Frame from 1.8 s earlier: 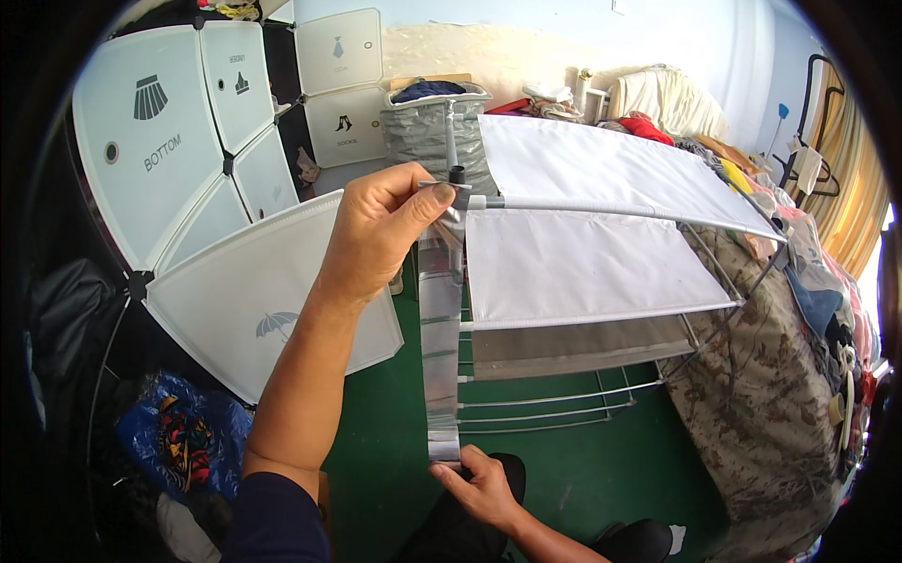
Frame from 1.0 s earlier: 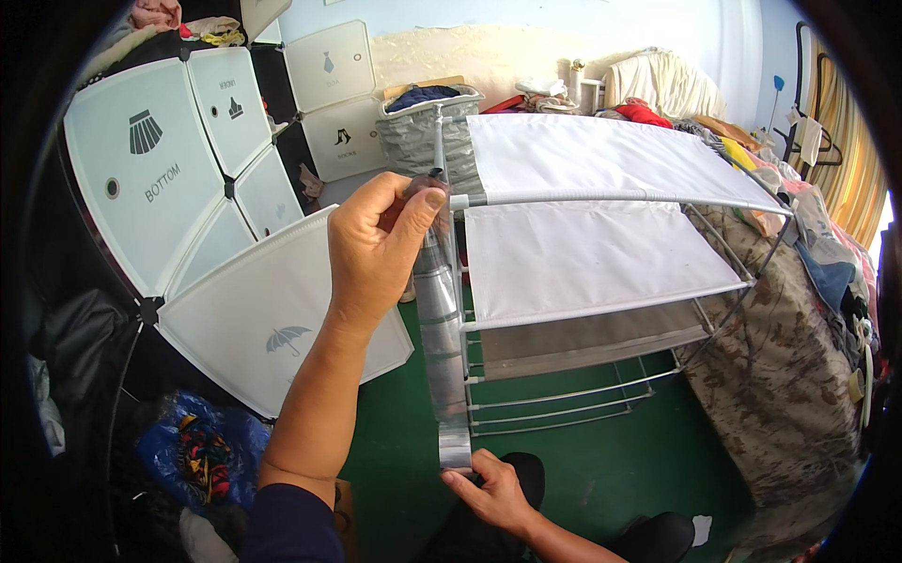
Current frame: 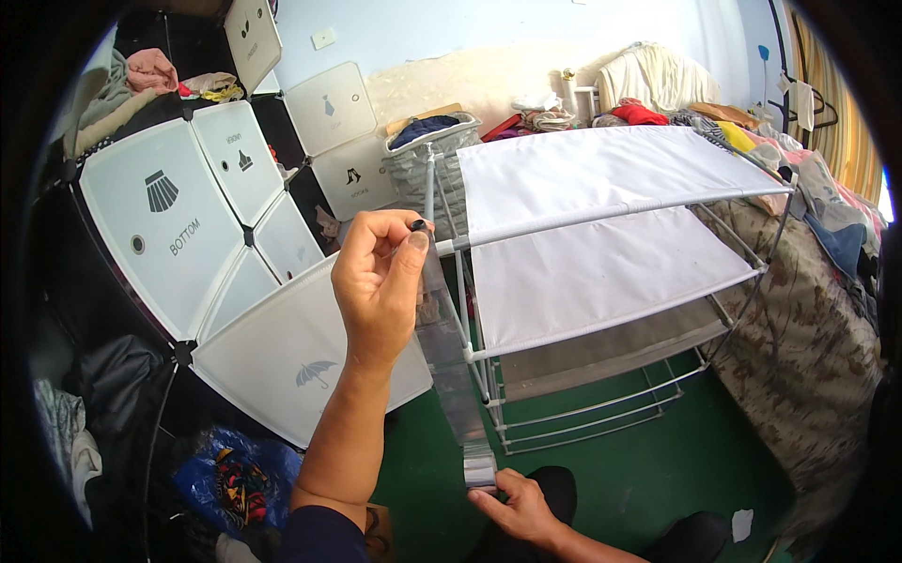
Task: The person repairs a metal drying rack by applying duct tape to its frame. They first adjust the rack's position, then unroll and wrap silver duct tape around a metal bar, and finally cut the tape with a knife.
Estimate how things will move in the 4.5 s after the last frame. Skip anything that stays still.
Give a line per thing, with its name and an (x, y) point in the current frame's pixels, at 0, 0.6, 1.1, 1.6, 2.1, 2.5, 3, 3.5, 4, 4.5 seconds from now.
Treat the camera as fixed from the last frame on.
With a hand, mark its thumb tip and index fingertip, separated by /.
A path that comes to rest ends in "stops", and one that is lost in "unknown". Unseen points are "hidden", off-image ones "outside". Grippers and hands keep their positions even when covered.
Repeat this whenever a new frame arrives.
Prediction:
roll of silver duct tape: (481, 473) (483, 465) (487, 455) (479, 437) (473, 427) (473, 423) stops
left hand: (417, 234)/(410, 240) (413, 230)/(404, 235) (411, 231)/(397, 223) (399, 222)/(391, 208) (391, 227)/(385, 212) (383, 222)/(377, 207) (385, 224)/(384, 210) (397, 227)/(401, 217) (423, 231)/(407, 215) (423, 226)/(402, 207)
right hand: (471, 496)/(486, 491) (477, 490)/(486, 481) (481, 478)/(488, 470) (474, 446)/(480, 456) (468, 422)/(471, 439) (468, 416)/(467, 428) (467, 410)/(462, 423) stops

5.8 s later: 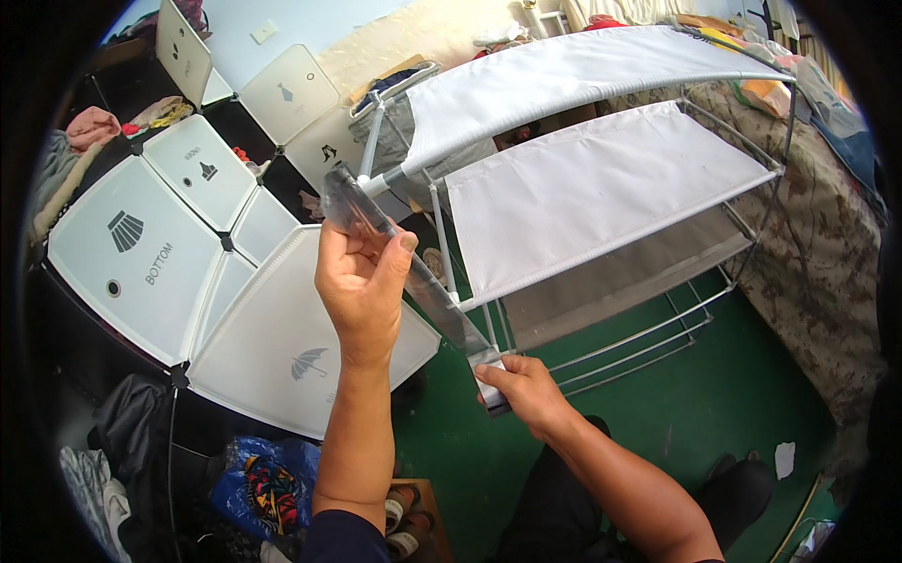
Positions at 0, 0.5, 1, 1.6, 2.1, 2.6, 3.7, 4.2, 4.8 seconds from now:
roll of silver duct tape: (490, 383) (491, 383) (488, 383) (487, 382) (483, 381) (485, 386) (513, 414) (528, 428) (514, 402)
left hand: (411, 236)/(371, 206) (440, 271)/(400, 243) (457, 296)/(428, 273) (460, 313)/(438, 292) (464, 321)/(451, 323) (461, 321)/(449, 322) (465, 317)/(457, 313) (462, 318)/(452, 307) (455, 316)/(445, 300)
right hand: (477, 368)/(476, 380) (478, 368)/(476, 379) (476, 367)/(475, 381) (475, 368)/(476, 383) (473, 374)/(476, 388) (487, 425)/(495, 402) (504, 417)/(517, 424) (522, 425)/(527, 434) (513, 389)/(519, 408)

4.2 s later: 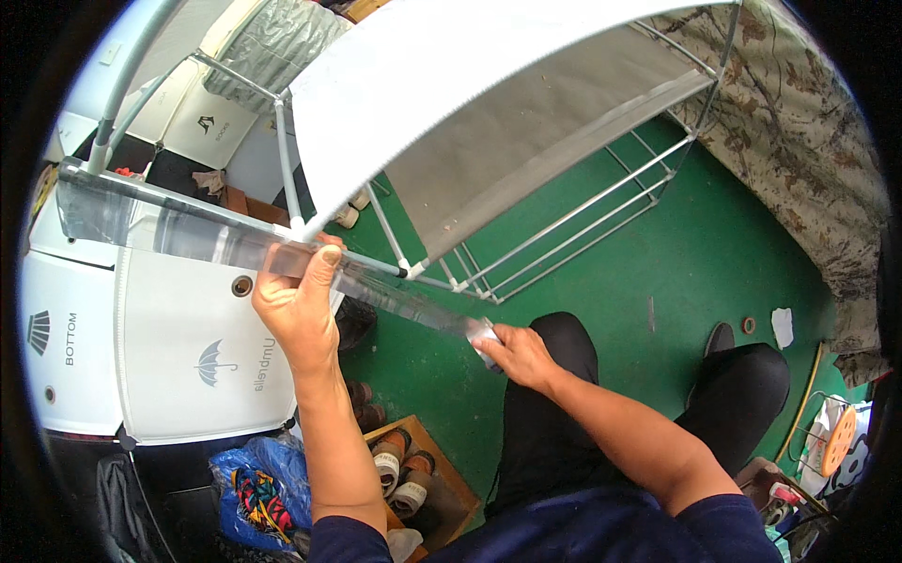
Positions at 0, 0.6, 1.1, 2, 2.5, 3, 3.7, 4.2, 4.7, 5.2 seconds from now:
roll of silver duct tape: (485, 342) (461, 315) stops
left hand: (332, 248)/(318, 239) (325, 249)/(308, 232) (320, 249)/(301, 231) (328, 251)/(301, 231) (398, 270)/(380, 259) (407, 274)/(382, 260) (421, 282)/(404, 275) (423, 287)/(412, 285) (425, 290)/(416, 285) (439, 292)/(430, 284)
right hand: (476, 342)/(487, 348) (454, 301)/(470, 320) (447, 301)/(461, 318) stops

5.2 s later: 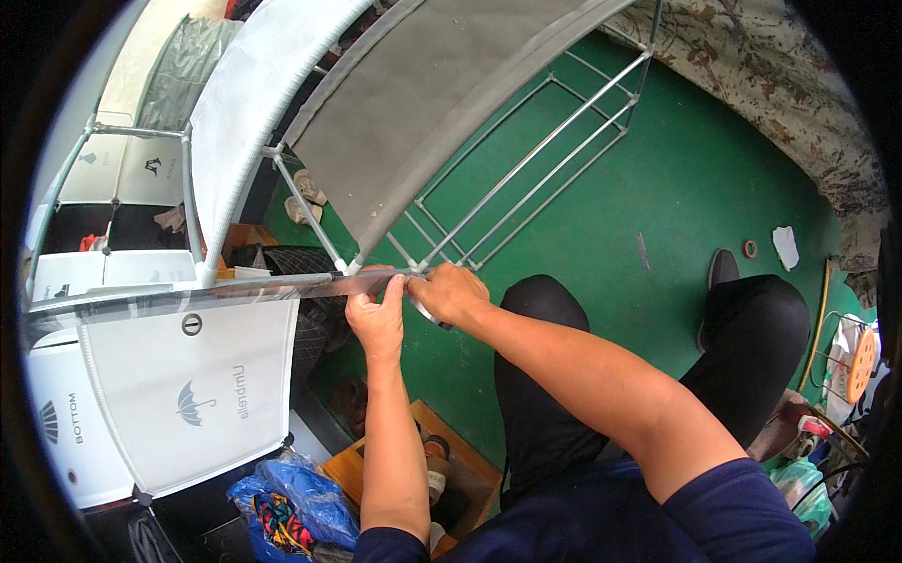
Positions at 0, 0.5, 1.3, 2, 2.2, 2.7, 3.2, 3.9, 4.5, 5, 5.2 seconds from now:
roll of silver duct tape: (427, 301) (428, 299) (427, 308) (453, 294) (462, 303) (446, 292) (447, 292) (452, 292) (453, 294) (455, 286) (459, 285)
left hand: (398, 276)/(387, 270) (396, 275)/(388, 270) (388, 284)/(375, 278) (387, 274)/(376, 267) (387, 276)/(376, 267) (387, 276)/(374, 267) (396, 274)/(372, 264) (411, 270)/(386, 263) (420, 268)/(407, 266) (418, 268)/(411, 266) (420, 266)/(413, 271)
right hand: (408, 283)/(433, 294) (412, 291)/(437, 306) (460, 330)/(449, 321) (456, 303)/(467, 298) (450, 289)/(472, 309) (430, 278)/(452, 295) (431, 277)/(449, 290) (431, 275)/(442, 286) (428, 277)/(441, 288) (459, 311)/(458, 295) (474, 310)/(468, 294)

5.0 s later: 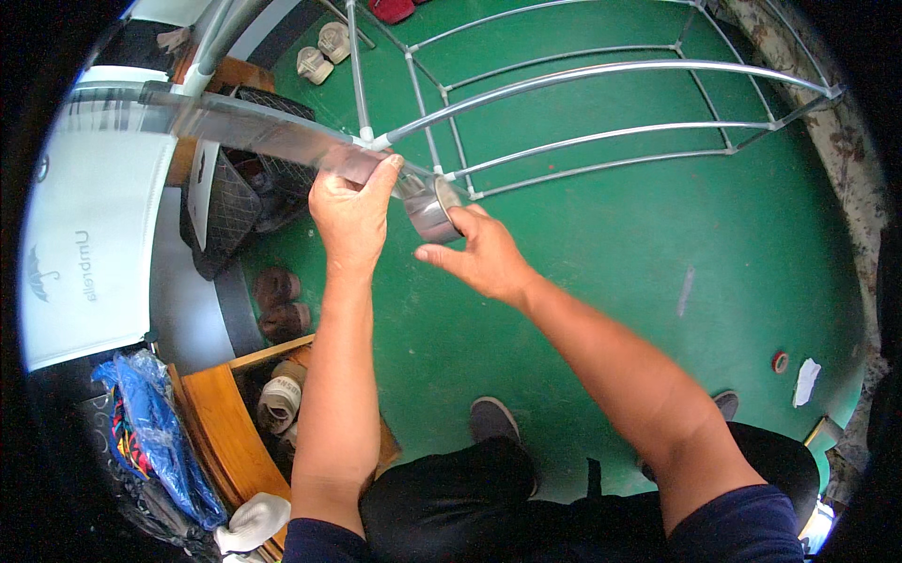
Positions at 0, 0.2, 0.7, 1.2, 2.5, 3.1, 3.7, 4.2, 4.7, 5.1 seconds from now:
roll of silver duct tape: (434, 211) (441, 213) (456, 234) (463, 242) (456, 209) (454, 207) (456, 215) (461, 215) (465, 214) (472, 214)
left hand: (391, 161)/(381, 153) (394, 159)/(380, 162) (390, 156)/(379, 157) (387, 156)/(378, 146) (376, 156)/(365, 143) (379, 158)/(362, 140) (435, 190)/(415, 168) (443, 182)/(432, 171) (449, 186)/(441, 182) (451, 202)/(442, 198)
right hand: (423, 250)/(434, 226) (446, 256)/(448, 231) (445, 240)/(454, 248) (452, 251)/(466, 255) (447, 194)/(469, 209) (444, 194)/(465, 207) (443, 191)/(464, 210) (448, 205)/(467, 216) (454, 230)/(468, 210) (472, 229)/(477, 214)

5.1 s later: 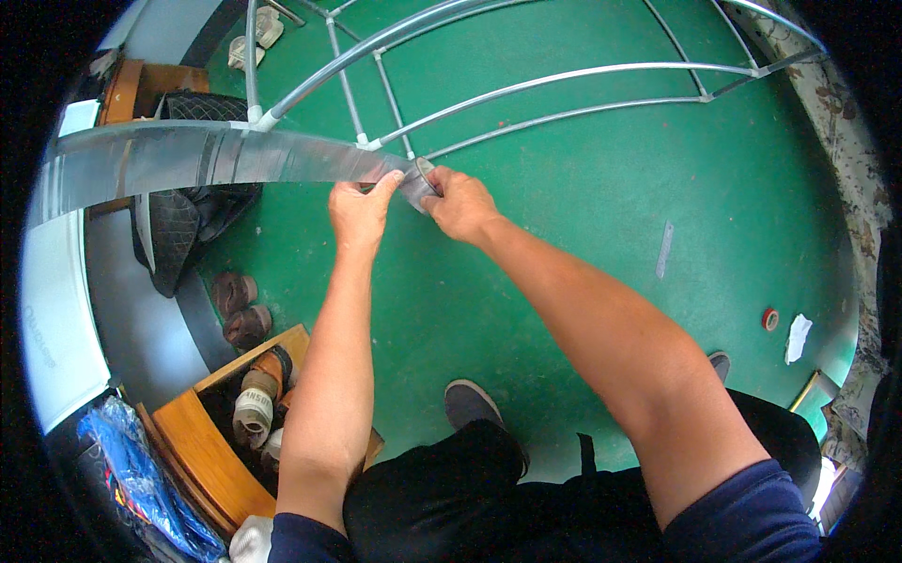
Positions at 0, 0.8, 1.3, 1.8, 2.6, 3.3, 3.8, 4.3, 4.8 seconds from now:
roll of silver duct tape: (421, 186) (434, 215) (441, 216) (438, 215) (436, 242) (443, 245) (447, 253) (454, 262) (464, 264)
left hand: (396, 175)/(386, 172) (394, 187)/(393, 185) (403, 190)/(398, 184) (416, 229)/(418, 206) (403, 213)/(402, 215) (430, 240)/(418, 224) (437, 242)/(431, 231) (443, 241)/(444, 226) (449, 244)/(453, 232)
right hand: (423, 202)/(427, 185) (426, 206)/(442, 197) (438, 214)/(436, 191) (439, 220)/(439, 205) (436, 245)/(444, 212) (444, 248)/(451, 217) (449, 256)/(454, 226) (623, 227)/(603, 213) (685, 244)/(678, 237)

